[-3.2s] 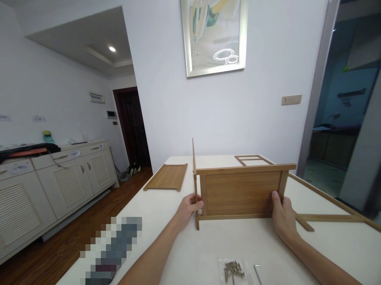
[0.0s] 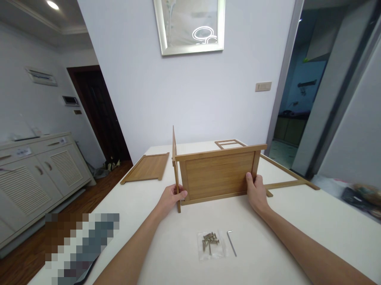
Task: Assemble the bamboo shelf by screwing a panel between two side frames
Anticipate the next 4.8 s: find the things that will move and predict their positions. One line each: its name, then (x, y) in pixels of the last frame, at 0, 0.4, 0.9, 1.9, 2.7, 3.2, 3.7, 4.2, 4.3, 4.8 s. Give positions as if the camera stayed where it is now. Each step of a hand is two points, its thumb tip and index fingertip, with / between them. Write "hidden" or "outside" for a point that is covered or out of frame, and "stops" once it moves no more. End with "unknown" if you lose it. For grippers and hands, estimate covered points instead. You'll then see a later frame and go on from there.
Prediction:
small metal screw: hidden hidden hidden hidden hidden (217, 241) (187, 203) (172, 199) (172, 199) (176, 204)
left hand: (189, 192)/(184, 191) (187, 191)/(184, 190) (186, 189)/(183, 189) (187, 193)/(184, 189) (199, 216)/(202, 218) (213, 236)/(219, 242) (191, 204)/(191, 207) (172, 196)/(174, 197) (172, 197)/(173, 197) (172, 205)/(177, 205)

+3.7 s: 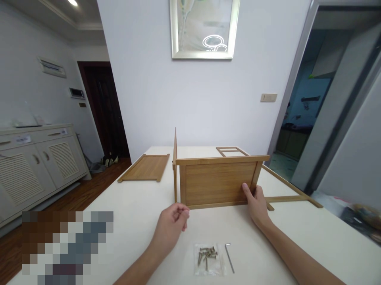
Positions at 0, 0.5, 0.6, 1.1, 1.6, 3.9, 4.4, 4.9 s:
small metal screw: (186, 209) (170, 202) (169, 202) (174, 208) (173, 208) (174, 204) stops
left hand: (189, 210)/(189, 213) (170, 200)/(171, 201) (170, 200)/(171, 201) (169, 209)/(174, 209) (169, 208)/(174, 209) (170, 206)/(176, 200) stops

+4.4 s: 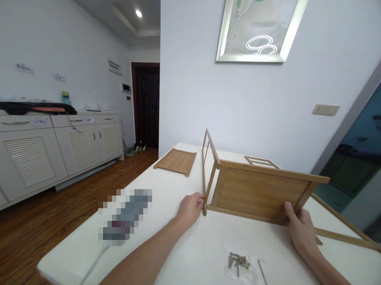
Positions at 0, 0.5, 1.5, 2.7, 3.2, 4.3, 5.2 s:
left hand: (200, 204)/(205, 200) (198, 204)/(204, 200) (199, 204)/(204, 200) (200, 202)/(201, 207) stops

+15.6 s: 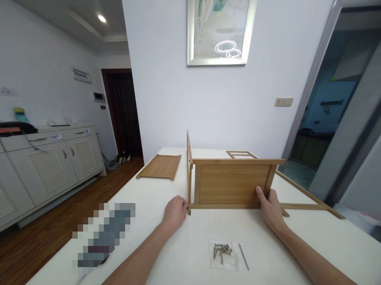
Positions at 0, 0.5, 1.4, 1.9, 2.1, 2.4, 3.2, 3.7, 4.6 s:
left hand: (184, 204)/(187, 207) (184, 194)/(185, 193) (197, 165)/(201, 159) (198, 165)/(201, 159) (197, 165)/(200, 159) (200, 164)/(201, 160) (203, 169)/(197, 157) (207, 193)/(197, 188) (204, 198)/(197, 190)
right hand: (258, 186)/(266, 195) (258, 187)/(262, 191) (265, 185)/(266, 191) (264, 187)/(267, 193) (264, 187)/(267, 193) (266, 187)/(266, 192) (265, 186)/(268, 193) (264, 186)/(270, 194) (261, 186)/(268, 195)

